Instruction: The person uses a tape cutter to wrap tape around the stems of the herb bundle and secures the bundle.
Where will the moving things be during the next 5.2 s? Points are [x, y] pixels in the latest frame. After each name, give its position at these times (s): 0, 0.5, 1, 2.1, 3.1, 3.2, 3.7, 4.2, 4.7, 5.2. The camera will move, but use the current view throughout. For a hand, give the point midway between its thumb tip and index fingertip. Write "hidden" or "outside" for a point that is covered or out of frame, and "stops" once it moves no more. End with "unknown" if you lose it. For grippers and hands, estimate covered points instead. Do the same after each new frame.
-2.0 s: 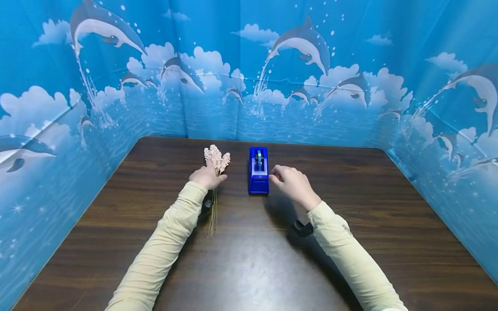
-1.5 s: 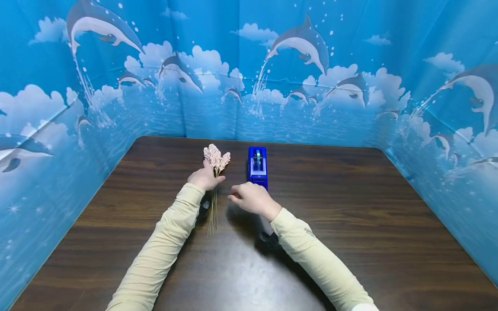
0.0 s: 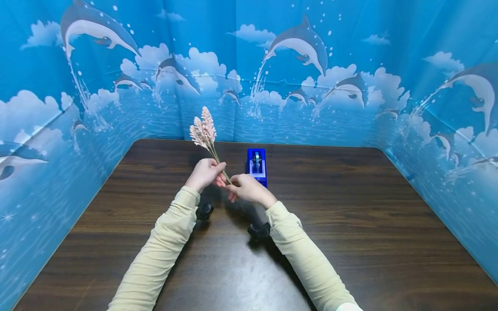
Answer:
bundle of pale pink flower sprigs: [216, 160] [218, 155] [223, 161] [225, 186] [233, 194] [234, 193] [234, 191] [235, 185] [237, 180] [228, 181]
left hand: [219, 168] [228, 157] unknown
right hand: [222, 190] [243, 170] [259, 176] [266, 188] [253, 174] [252, 174] [252, 178] [255, 183] [256, 182] [261, 174]

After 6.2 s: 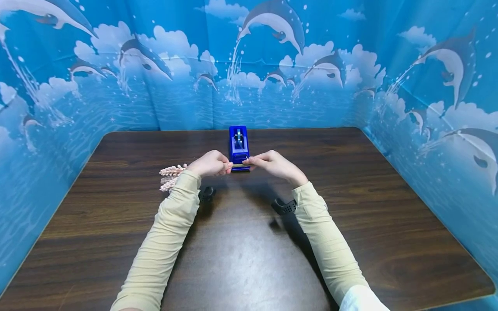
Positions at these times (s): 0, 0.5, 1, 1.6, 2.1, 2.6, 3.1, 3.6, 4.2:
right hand: [241, 162] [240, 163] [238, 167] [238, 171] [240, 175] [242, 176] stops

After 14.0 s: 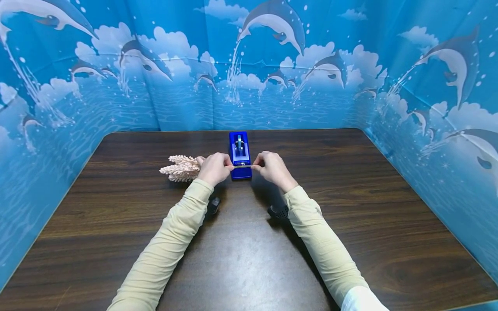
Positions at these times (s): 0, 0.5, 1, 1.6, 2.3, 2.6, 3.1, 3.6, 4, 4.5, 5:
bundle of pale pink flower sprigs: [205, 168] [207, 167] [206, 181] [205, 176] [204, 175] [205, 178] [206, 173] [207, 173] [205, 178] [205, 184] [205, 180]
left hand: [226, 168] [225, 170] [227, 177] [226, 176] [226, 172] [227, 172] [226, 172] [228, 171] [229, 174] [229, 180] [228, 180]
right hand: [248, 167] [243, 171] [245, 174] [248, 175] [248, 173] [249, 172] [248, 170] [248, 170] [243, 172] [245, 179] [247, 178]

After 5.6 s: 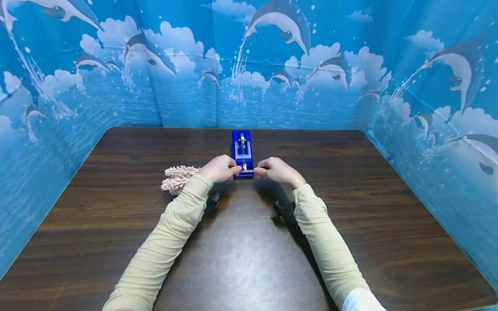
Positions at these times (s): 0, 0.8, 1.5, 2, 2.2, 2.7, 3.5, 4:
bundle of pale pink flower sprigs: [207, 176] [207, 169] [208, 169] [211, 171] [209, 167] [207, 164] [206, 170] [204, 173]
right hand: [250, 174] [252, 168] [251, 165] [251, 164] [250, 164] [246, 162] stops

